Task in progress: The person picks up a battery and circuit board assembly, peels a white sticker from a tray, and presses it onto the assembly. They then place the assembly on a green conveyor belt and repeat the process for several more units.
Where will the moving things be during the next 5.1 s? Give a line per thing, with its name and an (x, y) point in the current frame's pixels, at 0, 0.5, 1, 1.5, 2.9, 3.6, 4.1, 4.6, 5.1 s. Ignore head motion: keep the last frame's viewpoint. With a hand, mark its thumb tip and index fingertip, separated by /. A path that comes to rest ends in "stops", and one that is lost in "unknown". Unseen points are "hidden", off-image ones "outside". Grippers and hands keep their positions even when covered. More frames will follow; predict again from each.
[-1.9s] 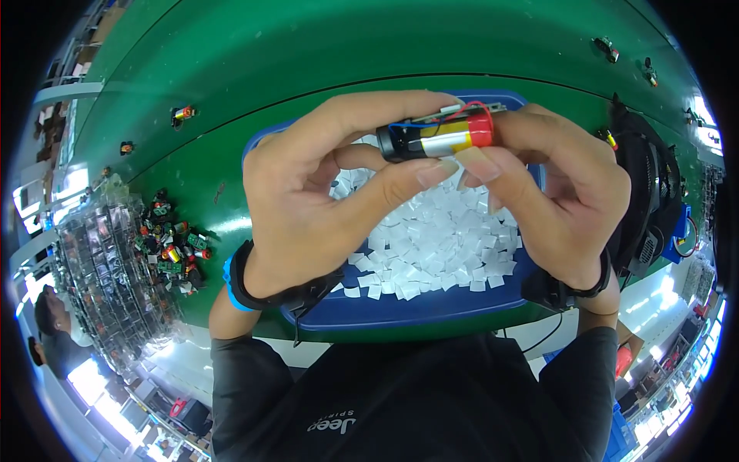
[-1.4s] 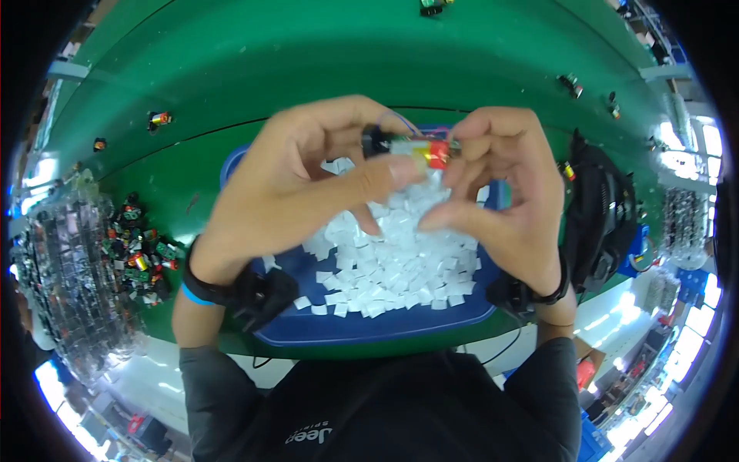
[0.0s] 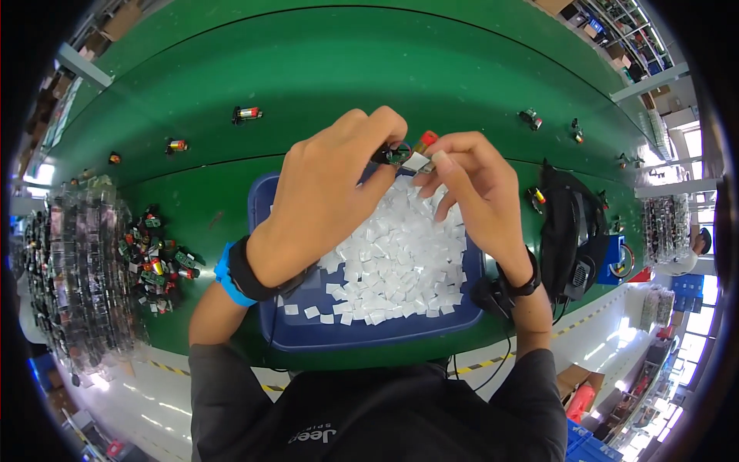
battery and circuit board assembly: (410, 154) (424, 167) (433, 161) (431, 174) (415, 187) (417, 192) (404, 193) (435, 167) (450, 184)
left hand: (384, 165)/(393, 138) (367, 191)/(384, 183) (355, 188)/(387, 186) (388, 206)/(394, 191) (384, 199)/(387, 184) (385, 180)/(401, 158) (392, 223)/(407, 187) (406, 195)/(414, 147) (416, 212)/(421, 160)
right hand: (435, 166)/(428, 151) (412, 183)/(407, 181) (418, 172)/(416, 167) (429, 196)/(435, 181) (417, 203)/(424, 170) (434, 215)/(435, 195) (435, 226)/(425, 201) (449, 216)/(468, 180) (437, 206)/(439, 181)

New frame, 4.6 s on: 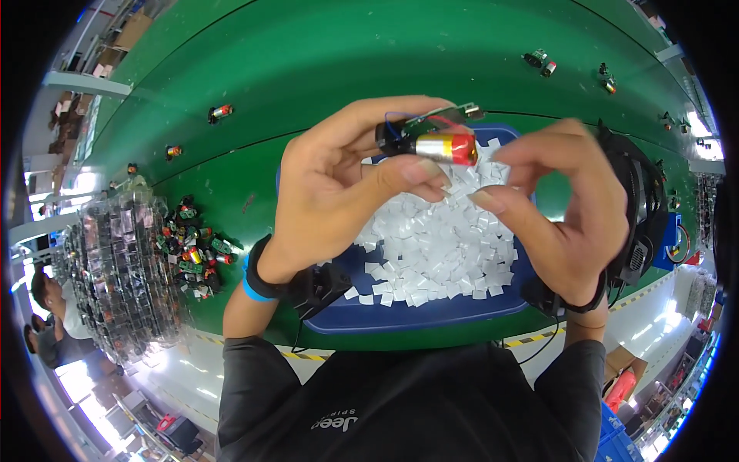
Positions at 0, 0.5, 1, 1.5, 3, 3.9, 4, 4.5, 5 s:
battery and circuit board assembly: (430, 136) (440, 159) (363, 73) (195, 159) stops
battery and circuit board assembly: hidden hidden hidden (182, 216) (369, 173) (406, 176) (397, 167) (411, 146) (414, 137)
left hand: (431, 167)/(439, 107) (447, 186)/(446, 123) (361, 96)/(356, 76) (181, 216)/(178, 194) (357, 202)/(343, 156) (398, 194)/(411, 144) (386, 182)/(408, 153) (403, 179)/(406, 171) (408, 173)/(405, 166)
right hand: (488, 191)/(508, 145) (471, 180)/(472, 147) (457, 208)/(447, 158) (471, 223)/(464, 184) (439, 223)/(438, 179) (453, 193)/(434, 180) (452, 188)/(430, 172) (468, 185)/(442, 161) (465, 179)/(428, 161)

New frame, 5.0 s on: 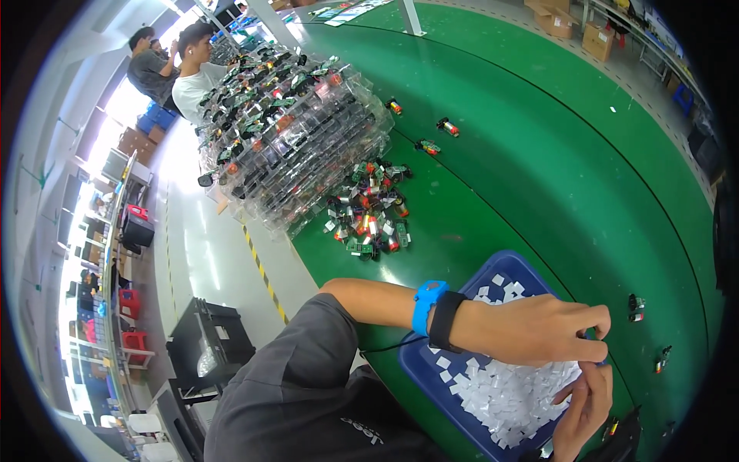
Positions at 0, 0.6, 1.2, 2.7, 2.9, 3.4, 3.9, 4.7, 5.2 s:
battery and circuit board assembly: (591, 337) (589, 342) (580, 360) (582, 358) (582, 360) (590, 365) (586, 361) (585, 367) (577, 359)
left hand: (572, 350)/(581, 349) (560, 361)/(582, 350) (556, 368)/(577, 340) (547, 364)/(579, 338) (544, 366)/(577, 341) (553, 366)/(574, 349) (563, 349)/(576, 339) (582, 345)/(585, 346) (554, 358)/(577, 349)
right hand: (582, 377)/(581, 353) (570, 367)/(580, 362) (579, 369)/(592, 361) (569, 366)/(590, 356) (569, 368)/(591, 353) (578, 381)/(597, 346) (571, 372)/(590, 356) (566, 389)/(583, 365) (568, 387)/(581, 361)

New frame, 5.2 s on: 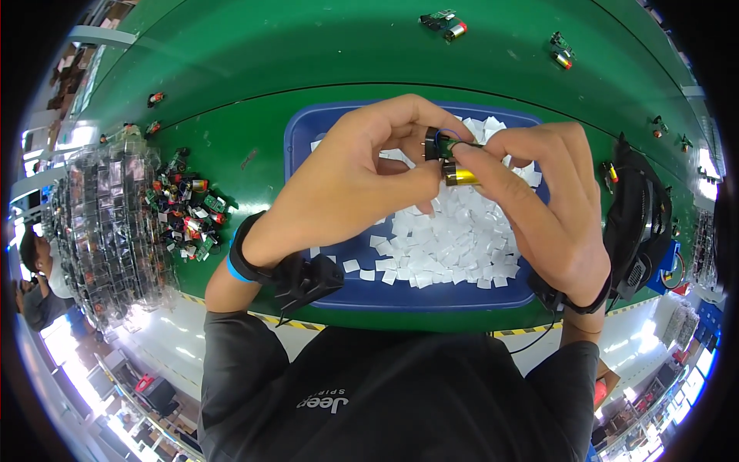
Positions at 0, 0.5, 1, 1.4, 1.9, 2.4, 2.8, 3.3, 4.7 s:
battery and circuit board assembly: (453, 157) (468, 138) (456, 146) (457, 151) (465, 155) (468, 141) (252, 70) (225, 71) (225, 71)
battery and circuit board assembly: hidden hidden hidden hidden hidden hidden hidden (209, 199) (462, 130)
left hand: (434, 174)/(462, 136) (464, 170)/(470, 108) (461, 173)/(465, 101) (446, 176)/(450, 112) (439, 178)/(456, 113) (448, 157)/(465, 113) (270, 62)/(258, 51) (216, 203)/(212, 185) (424, 156)/(453, 140)
right hand: (499, 188)/(472, 151) (496, 171)/(513, 130) (484, 197)/(509, 142) (493, 190)/(518, 130) (492, 171)/(494, 139) (488, 160)/(475, 153) (466, 204)/(464, 168) (465, 217)/(461, 188) (497, 183)/(489, 153)

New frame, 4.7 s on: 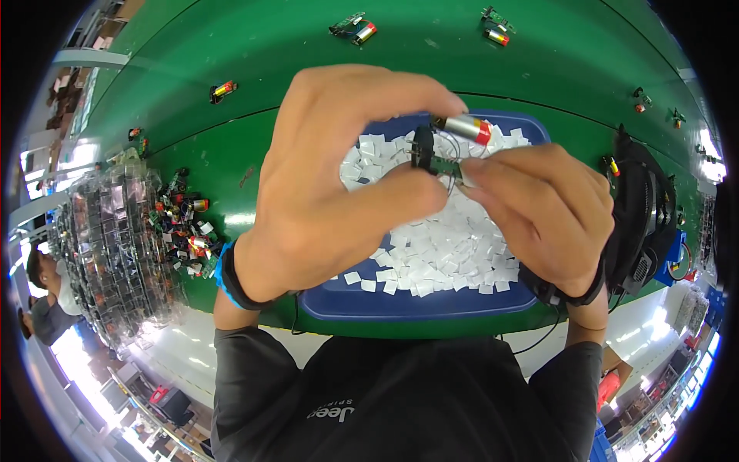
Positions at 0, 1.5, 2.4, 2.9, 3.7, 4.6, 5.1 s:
battery and circuit board assembly: (448, 146) (463, 175) (460, 212) (459, 197) (464, 159) (461, 158) (314, 107)
battery and circuit board assembly: (353, 29) (353, 29) (353, 29) (353, 29) (353, 29) (353, 29) (276, 46)
left hand: (411, 174)/(437, 159) (432, 182)/(439, 171) (434, 182)/(437, 195) (423, 131)/(454, 159) (452, 193)/(456, 129) (424, 151)/(428, 101) (267, 55)/(251, 44)
right hand: (489, 194)/(476, 168) (482, 180)/(479, 140) (477, 208)/(480, 185) (487, 198)/(502, 186) (498, 194)/(530, 160) (463, 187)/(455, 163) (453, 228)/(453, 184)

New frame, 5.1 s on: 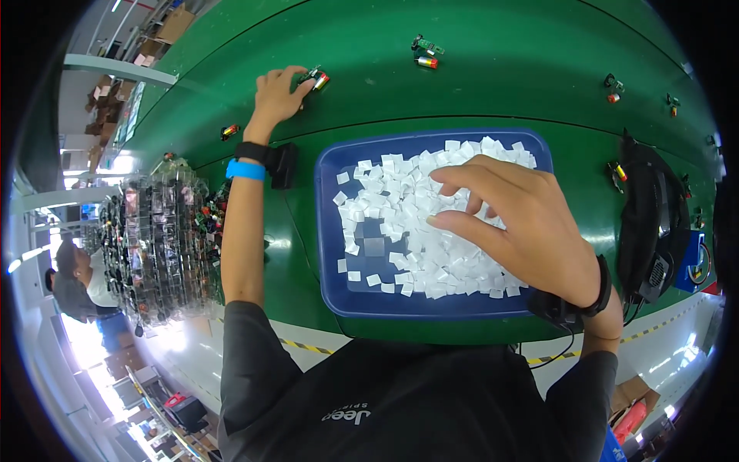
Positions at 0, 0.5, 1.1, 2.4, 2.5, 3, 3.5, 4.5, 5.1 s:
battery and circuit board assembly: (335, 121) (277, 112) stops
battery and circuit board assembly: (313, 80) (432, 135) (434, 152) (435, 139) (438, 144) (441, 170) (434, 167) (447, 152) (444, 150)
left hand: (305, 87)/(292, 76) (413, 147)/(425, 97) (415, 170)/(431, 153) (415, 151)/(423, 136) (421, 159)/(428, 145) (417, 176)/(425, 164) (424, 172)/(443, 146) (437, 184)/(436, 130) (438, 178)/(439, 132)
right hand: (451, 221)/(448, 182) (462, 179)/(465, 148) (464, 186)/(470, 173) (493, 165)/(490, 147) (499, 155)/(493, 132) (464, 191)/(458, 158) (469, 189)/(477, 176) (472, 178)/(484, 139) (471, 162)/(459, 160)

